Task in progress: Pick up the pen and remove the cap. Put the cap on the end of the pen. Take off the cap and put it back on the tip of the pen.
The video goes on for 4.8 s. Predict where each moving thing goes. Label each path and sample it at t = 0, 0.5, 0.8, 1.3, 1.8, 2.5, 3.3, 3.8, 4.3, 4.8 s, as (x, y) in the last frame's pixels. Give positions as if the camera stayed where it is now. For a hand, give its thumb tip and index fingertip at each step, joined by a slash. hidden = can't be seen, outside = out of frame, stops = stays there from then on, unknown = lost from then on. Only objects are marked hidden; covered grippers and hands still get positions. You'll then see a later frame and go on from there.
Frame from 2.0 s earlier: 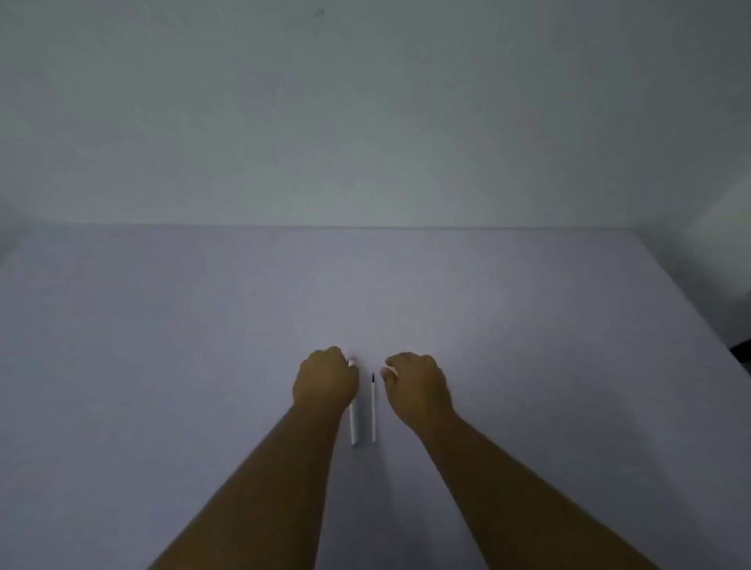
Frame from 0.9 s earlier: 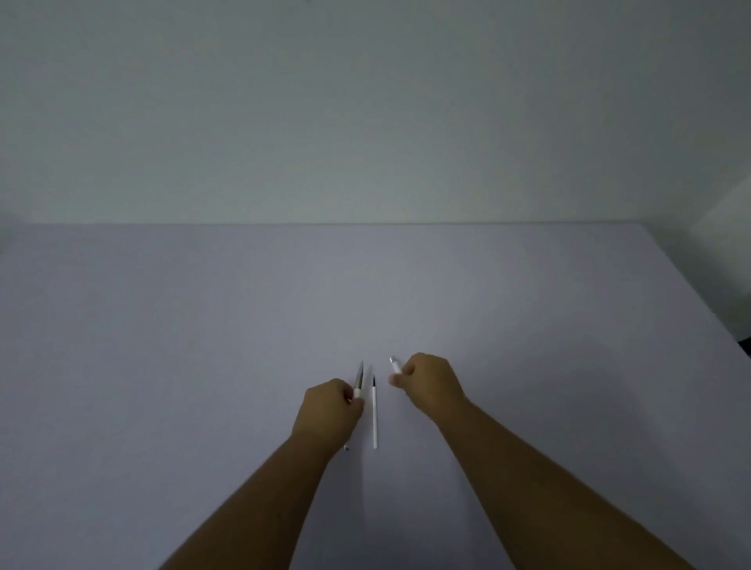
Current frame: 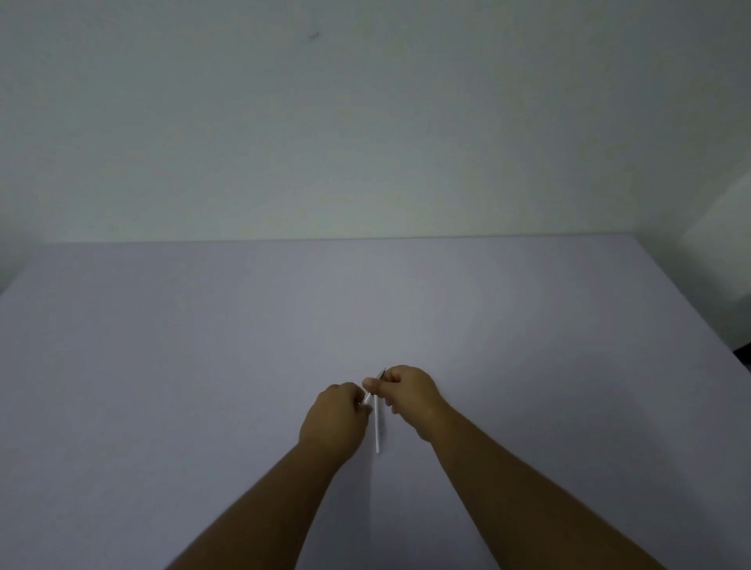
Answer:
white pen barrel: (367, 401) (374, 398) (377, 398) (380, 402) (378, 402) (381, 399) (383, 396) (366, 402) (364, 419) (370, 414)
silver pen tip section: (379, 378) (388, 383) (390, 387) (393, 393) (391, 393) (395, 391) (404, 374) (421, 355) (409, 392) (398, 425)
clear pen refill with yellow band: hidden hidden hidden hidden hidden hidden (394, 391) (382, 380) (376, 396) (381, 393)
left hand: (364, 395)/(359, 396) (373, 391)/(370, 394) (374, 389)/(373, 392) (378, 395)/(376, 397) (377, 395)/(375, 397) (377, 392)/(376, 395) (381, 390)/(380, 389) (367, 399)/(370, 389) (367, 415)/(368, 405) (373, 410)/(373, 398)
right hand: (363, 377)/(376, 393) (379, 380)/(379, 383) (387, 381)/(384, 379) (389, 378)/(393, 389) (388, 376)/(390, 383) (393, 382)/(390, 378) (400, 370)/(397, 360) (417, 356)/(420, 347) (396, 419)/(393, 406) (390, 388)/(383, 388)

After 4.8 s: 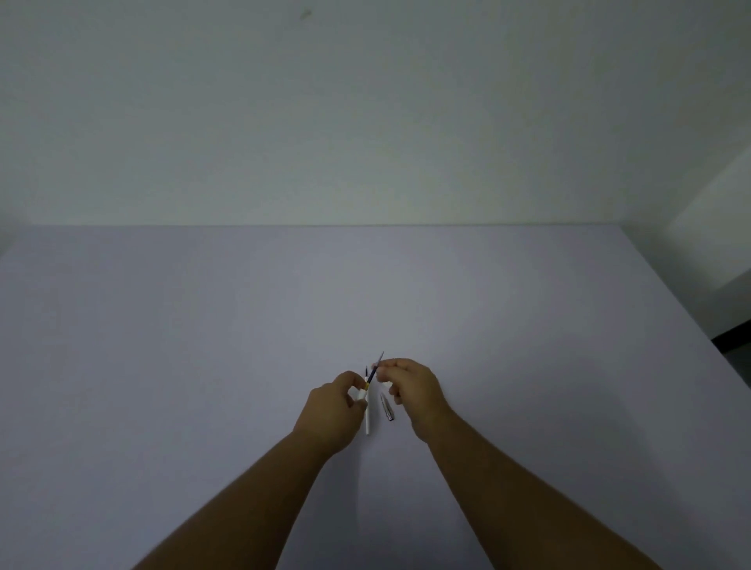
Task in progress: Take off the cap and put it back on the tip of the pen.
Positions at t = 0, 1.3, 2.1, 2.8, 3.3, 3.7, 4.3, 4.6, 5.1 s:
white pen barrel: (360, 395) (350, 389) (344, 406) (359, 399) (350, 400) (349, 402) (354, 404) (355, 400) (361, 398)
silver pen tip section: (387, 407) (387, 407) (387, 407) (387, 407) (389, 380) (390, 357) (376, 364) (366, 379) (374, 377)
white pen refill: (367, 404) (367, 404) (370, 359) (378, 374) (359, 383) (358, 383) (363, 387) hidden hidden
clear pen refill with yellow band: (372, 374) (412, 412) (414, 421) (416, 430) stops
left hand: (364, 391)/(364, 380) (352, 388)/(346, 387) (345, 407)/(336, 397) (362, 400)/(358, 397) (357, 407)/(349, 408) (356, 405)/(355, 384) (363, 406)/(352, 386) (363, 403)/(354, 398) (369, 400)/(358, 398)
right hand: (381, 370)/(373, 369) (410, 379)/(415, 389) (366, 369)/(364, 372) (379, 355)/(377, 367) (387, 394)/(391, 386) (387, 358)/(383, 359) (371, 363)/(371, 363) (360, 378)/(358, 374) (351, 366)/(373, 386)

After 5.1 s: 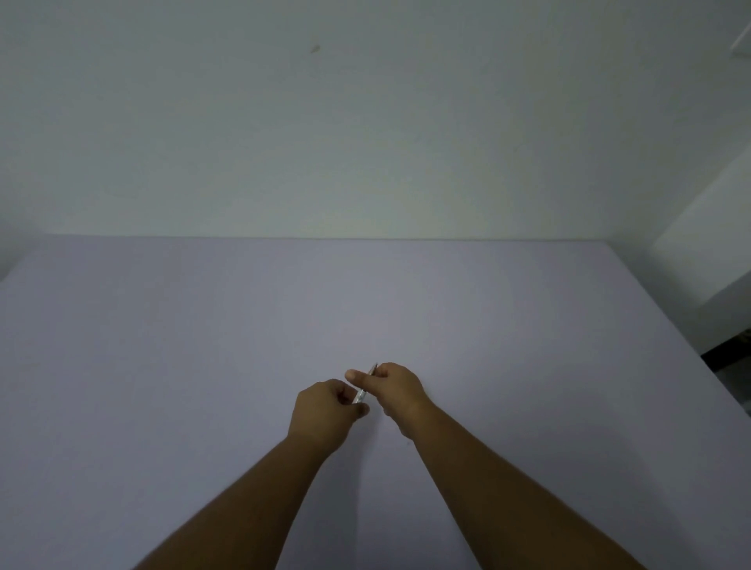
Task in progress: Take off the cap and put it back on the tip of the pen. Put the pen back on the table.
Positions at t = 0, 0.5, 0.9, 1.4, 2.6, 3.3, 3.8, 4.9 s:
white pen barrel: (358, 398) (354, 397) (363, 397) (365, 391) (370, 392) (349, 395) (348, 397) (359, 415)
white pen cap with clip: hidden hidden hidden hidden hidden (389, 391) (381, 368) (374, 368)
left hand: (365, 401)/(355, 399) (361, 401)/(354, 401) (370, 403)/(360, 402) (372, 397)/(363, 396) (377, 396)/(370, 396) (358, 397)/(348, 400) (359, 402)/(350, 400) (375, 403)/(363, 406)
right hand: (348, 368)/(369, 387) (357, 371)/(358, 377) (357, 364)/(373, 382) (363, 365)/(371, 379) (374, 372)/(373, 375) (398, 376)/(396, 378) (380, 369)/(385, 370) (370, 358)/(370, 364)

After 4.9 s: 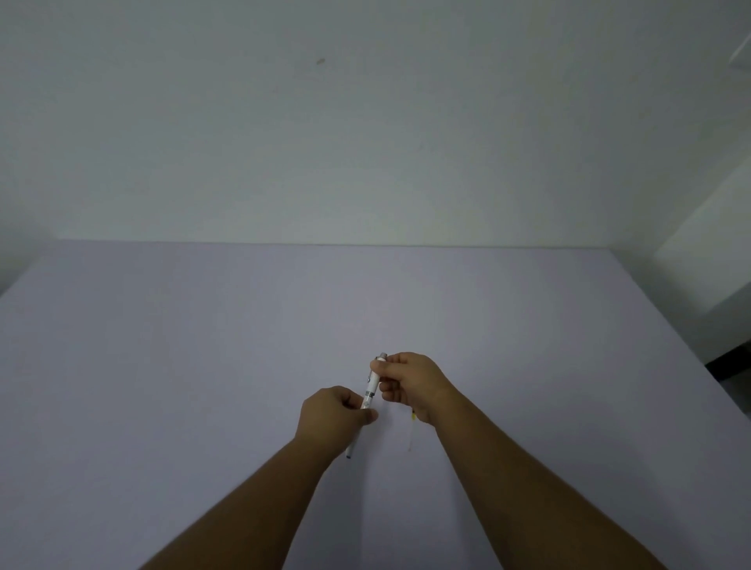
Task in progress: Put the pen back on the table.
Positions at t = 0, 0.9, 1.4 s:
right hand: (372, 364)/(372, 370) (368, 368)/(369, 377) (415, 395)/(421, 391)

